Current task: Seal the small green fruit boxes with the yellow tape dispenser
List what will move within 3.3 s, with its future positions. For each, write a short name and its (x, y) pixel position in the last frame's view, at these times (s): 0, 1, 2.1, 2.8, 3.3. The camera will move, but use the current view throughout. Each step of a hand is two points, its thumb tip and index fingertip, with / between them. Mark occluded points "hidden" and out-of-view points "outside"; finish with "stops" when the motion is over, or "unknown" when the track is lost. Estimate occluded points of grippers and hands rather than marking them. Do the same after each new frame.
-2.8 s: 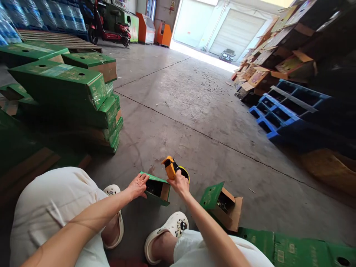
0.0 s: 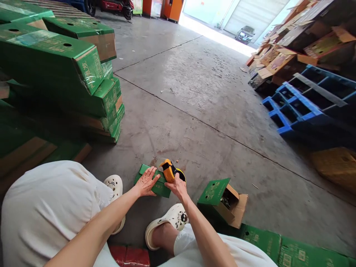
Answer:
yellow tape dispenser: (172, 172) (172, 173) (174, 171) (163, 174) (160, 176)
right hand: (167, 183)/(173, 178) (167, 181)/(172, 174) (168, 179)/(172, 174) (165, 176)/(162, 180) (161, 180)/(162, 181)

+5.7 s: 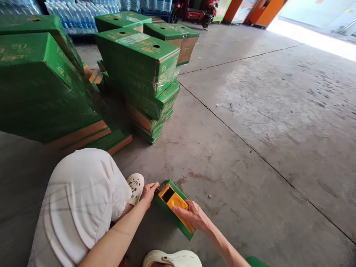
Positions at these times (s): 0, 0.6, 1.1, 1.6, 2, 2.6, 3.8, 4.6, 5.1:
yellow tape dispenser: (176, 203) (177, 205) (176, 202) (176, 203) (177, 204) (179, 207) (191, 224) (210, 245) (205, 243)
small green fruit box: (176, 210) (176, 210) (176, 210) (176, 210) (176, 210) (179, 212) (180, 213) stops
left hand: (159, 181)/(160, 188) (154, 177)/(156, 182) (157, 178)/(158, 184) (162, 182)/(162, 189) (156, 185)/(157, 181) (162, 214)/(174, 182) (160, 211)/(177, 188) (166, 216)/(182, 193) (167, 222)/(185, 196)

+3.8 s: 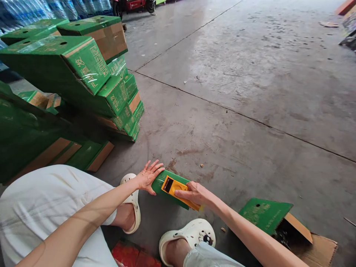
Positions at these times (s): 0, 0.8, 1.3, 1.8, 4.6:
yellow tape dispenser: (179, 191) (198, 201) (196, 202) (199, 205) (215, 209)
left hand: (156, 195)/(165, 169) (163, 197)/(171, 171) (166, 201)/(174, 172) (178, 206)/(183, 177) (176, 193)/(180, 178)
right hand: (174, 193)/(188, 196) (192, 201)/(207, 208) (191, 206)/(206, 206) (196, 211)/(211, 213) (211, 213)/(219, 213)

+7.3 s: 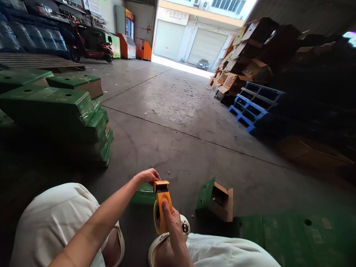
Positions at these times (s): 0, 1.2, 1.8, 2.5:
yellow tape dispenser: (162, 206) (149, 222) stops
left hand: (163, 185)/(159, 184) (157, 179)/(153, 181) (153, 181)/(155, 179) (154, 197)/(158, 184)
right hand: (164, 200)/(160, 209) (149, 216)/(143, 229) stops

